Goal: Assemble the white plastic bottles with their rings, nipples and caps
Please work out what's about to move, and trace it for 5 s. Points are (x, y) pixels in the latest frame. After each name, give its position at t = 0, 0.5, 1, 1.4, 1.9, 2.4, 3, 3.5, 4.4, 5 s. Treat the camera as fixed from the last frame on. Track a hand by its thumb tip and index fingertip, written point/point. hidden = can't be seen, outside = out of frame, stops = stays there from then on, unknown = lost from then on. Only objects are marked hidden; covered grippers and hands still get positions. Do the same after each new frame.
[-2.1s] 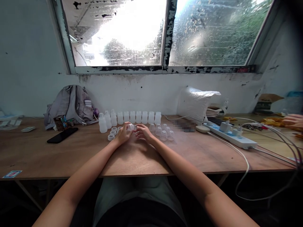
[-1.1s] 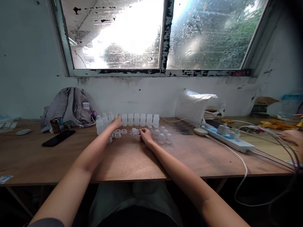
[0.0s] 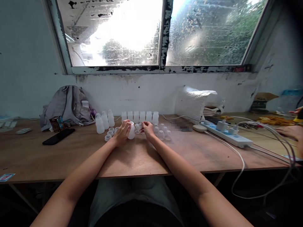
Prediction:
white plastic bottle: (131, 131) (136, 133) (136, 134) (137, 134) (137, 135) (137, 135) (137, 134) (137, 135) (132, 132) (134, 132)
white ring with clear nipple: (138, 127) (140, 120) (136, 124) (136, 125) (136, 125) (136, 125) (136, 126) (136, 125) (136, 123) (136, 123)
left hand: (130, 127)/(132, 125) (139, 137)/(137, 131) (141, 140)/(139, 132) (141, 140)/(140, 132) (142, 141)/(140, 132) (142, 141)/(140, 132) (142, 141)/(141, 132) (142, 140)/(141, 132) (136, 133)/(137, 132) (139, 135)/(139, 135)
right hand: (142, 122)/(142, 123) (144, 116)/(142, 115) (137, 118)/(136, 118) (135, 121)/(133, 119) (136, 119)/(134, 120) (135, 121)/(135, 122) (136, 120)/(136, 121) (136, 120)/(136, 121) (136, 121)/(134, 119) (134, 120)/(132, 123)

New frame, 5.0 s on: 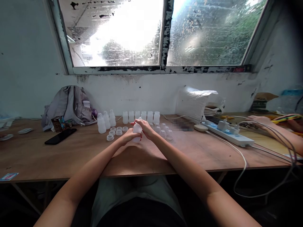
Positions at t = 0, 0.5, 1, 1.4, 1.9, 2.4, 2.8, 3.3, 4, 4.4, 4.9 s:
white plastic bottle: (137, 131) (131, 130) (132, 130) (132, 128) (134, 129) (134, 130) (135, 131) (136, 133) (138, 136) (134, 115) (121, 117)
white ring with clear nipple: (139, 122) (137, 127) (138, 127) (137, 125) (140, 128) (140, 129) (142, 129) (143, 131) (144, 130) (138, 106) (121, 110)
clear dome cap: hidden (151, 129) (152, 128) (144, 124) (144, 127) (146, 126) (145, 129) (145, 131) (147, 128) (139, 103) (121, 109)
left hand: (142, 135)/(142, 135) (134, 134)/(130, 126) (135, 134)/(131, 127) (134, 132)/(130, 125) (134, 133)/(133, 126) (136, 134)/(134, 126) (136, 135)/(135, 127) (138, 137)/(137, 129) (140, 138)/(139, 130) (134, 128)/(132, 116) unknown
right hand: (136, 120)/(134, 122) (146, 126)/(150, 122) (153, 128)/(155, 126) (146, 125)/(145, 120) (145, 126)/(146, 124) (149, 123)/(149, 123) (146, 125)/(147, 125) (145, 126)/(144, 127) (145, 125)/(143, 128) (138, 103)/(137, 104) (118, 110)/(118, 109)

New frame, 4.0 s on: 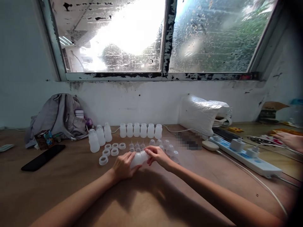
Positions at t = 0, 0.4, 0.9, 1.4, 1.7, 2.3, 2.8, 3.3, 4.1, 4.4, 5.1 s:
white plastic bottle: (136, 161) (132, 136) (117, 132) stops
white ring with clear nipple: (144, 156) (136, 124) (117, 124) stops
clear dome cap: (148, 154) (138, 120) (117, 122) stops
white screw ring: (115, 152) (115, 152) (115, 152) (115, 152) (115, 152) hidden hidden (127, 152) (128, 148) stops
clear silicone nipple: hidden (144, 150) (144, 150) (144, 150) (144, 150) (144, 150) (144, 151) (137, 154) (137, 160) (137, 156) (138, 162)
left hand: (139, 166)/(138, 153) (132, 151)/(129, 136) unknown
right hand: (145, 150)/(143, 152) (136, 121)/(136, 121) (114, 124)/(113, 121) (113, 125)/(112, 121) (113, 126)/(114, 121) (127, 129)/(125, 125) (147, 155)/(142, 150) (146, 158)/(139, 155) (141, 158)/(136, 155) (141, 152)/(139, 153) (138, 156)/(137, 157)

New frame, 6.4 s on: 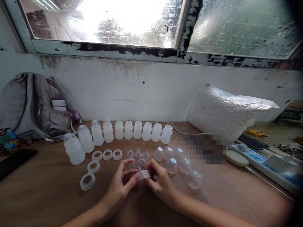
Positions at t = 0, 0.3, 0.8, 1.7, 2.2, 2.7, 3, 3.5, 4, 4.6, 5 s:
white plastic bottle: (119, 131) (119, 131) (119, 131) (119, 131) (119, 131) (119, 131) (119, 131) (120, 131) (130, 144) (155, 196) (150, 194)
white screw ring: (143, 175) (144, 172) (144, 175) (145, 177) (136, 169) (132, 171) (131, 174) (142, 155) (152, 142) (159, 161) (163, 171)
clear silicone nipple: (143, 172) (145, 171) (145, 173) (146, 175) (138, 168) (138, 171) (135, 178) (148, 155) (158, 143) (164, 158) (166, 164)
left hand: (138, 174)/(136, 163) (141, 180)/(143, 172) (141, 191)/(145, 171) (142, 190)/(145, 174) (133, 171)/(135, 163) (130, 165)/(136, 167) (137, 173)/(137, 175) (122, 128)/(119, 123) (128, 139)/(128, 138) (158, 196)/(150, 171) (146, 168)/(157, 184)
right hand: (146, 176)/(147, 174) (144, 172)/(147, 171) (144, 173)/(147, 171) (145, 174)/(147, 172) (147, 164)/(141, 163) (141, 172)/(142, 178) (139, 181)/(144, 187) (152, 157)/(156, 162) (163, 144)/(165, 148) (168, 156)/(170, 158) (170, 162)/(170, 164)

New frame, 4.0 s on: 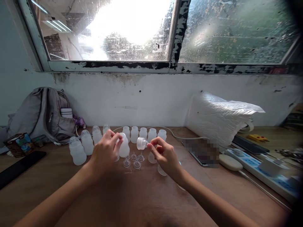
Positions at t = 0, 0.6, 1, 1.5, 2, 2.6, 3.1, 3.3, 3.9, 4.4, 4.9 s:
white plastic bottle: (123, 146) (142, 190) (138, 189) (138, 191) (137, 195) (136, 195) (129, 183) (133, 193) (117, 157) (123, 157) (121, 157)
white screw ring: (141, 144) (143, 160) (147, 167) (145, 171) (146, 176) (142, 172) (137, 163) (138, 166) (123, 139) (129, 152) (131, 152)
clear silicone nipple: (145, 144) (148, 156) (149, 162) (147, 165) (148, 171) (143, 164) (140, 157) (140, 159) (126, 132) (133, 149) (136, 149)
clear dome cap: (152, 158) (152, 158) (152, 158) (152, 158) (152, 158) (152, 158) (152, 158) (152, 158) (152, 158) (145, 137) (139, 147)
left hand: (121, 141)/(121, 141) (142, 189)/(139, 170) (135, 166)/(145, 182) (133, 166)/(147, 181) (134, 167)/(147, 184) (131, 163)/(148, 185) (132, 160)/(140, 179) (133, 161)/(144, 186) (112, 141)/(124, 148) (128, 166)/(127, 154) (126, 167)/(128, 151)
right hand: (149, 145)/(151, 149) (151, 155)/(154, 157) (152, 160)/(153, 162) (152, 164)/(151, 165) (150, 169)/(156, 172) (139, 170)/(139, 168) (139, 173)/(133, 157) (136, 169)/(128, 162) (147, 145)/(143, 143) (151, 136)/(149, 133) (144, 143)/(142, 142)

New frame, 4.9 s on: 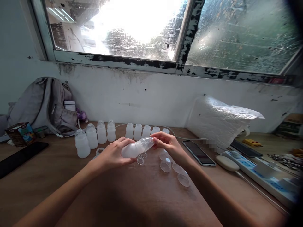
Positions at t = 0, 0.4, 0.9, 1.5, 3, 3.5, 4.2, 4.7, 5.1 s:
white plastic bottle: (130, 151) (129, 151) (134, 167) (142, 164) (120, 132) stops
white screw ring: (140, 147) (140, 149) (149, 166) (151, 153) hidden hidden (121, 124) stops
clear silicone nipple: (145, 144) (146, 149) (155, 166) hidden hidden hidden hidden hidden hidden
clear dome cap: (149, 143) (148, 149) (156, 166) (154, 151) (122, 120) stops
white screw ring: (119, 152) (119, 152) (119, 152) (119, 152) (119, 152) (119, 152) (131, 164) (134, 177) (134, 176)
clear silicone nipple: (140, 161) (140, 161) (140, 161) (140, 161) (140, 161) (140, 161) (132, 180) (134, 181) (134, 178)
left hand: (136, 160)/(137, 146) (134, 160)/(137, 146) (138, 179)/(147, 157) (146, 173)/(147, 155) (127, 126)/(123, 121) (126, 129)/(123, 123) (130, 170)/(131, 166) (138, 188)/(138, 174) (133, 165)/(131, 171)
right hand: (154, 139)/(150, 138) (152, 140)/(146, 145) (160, 156)/(152, 165) (147, 148)/(149, 146) (155, 140)/(153, 139) (143, 158)/(143, 154) (139, 179)/(136, 172) (142, 175)/(137, 170) (138, 183)/(133, 173)

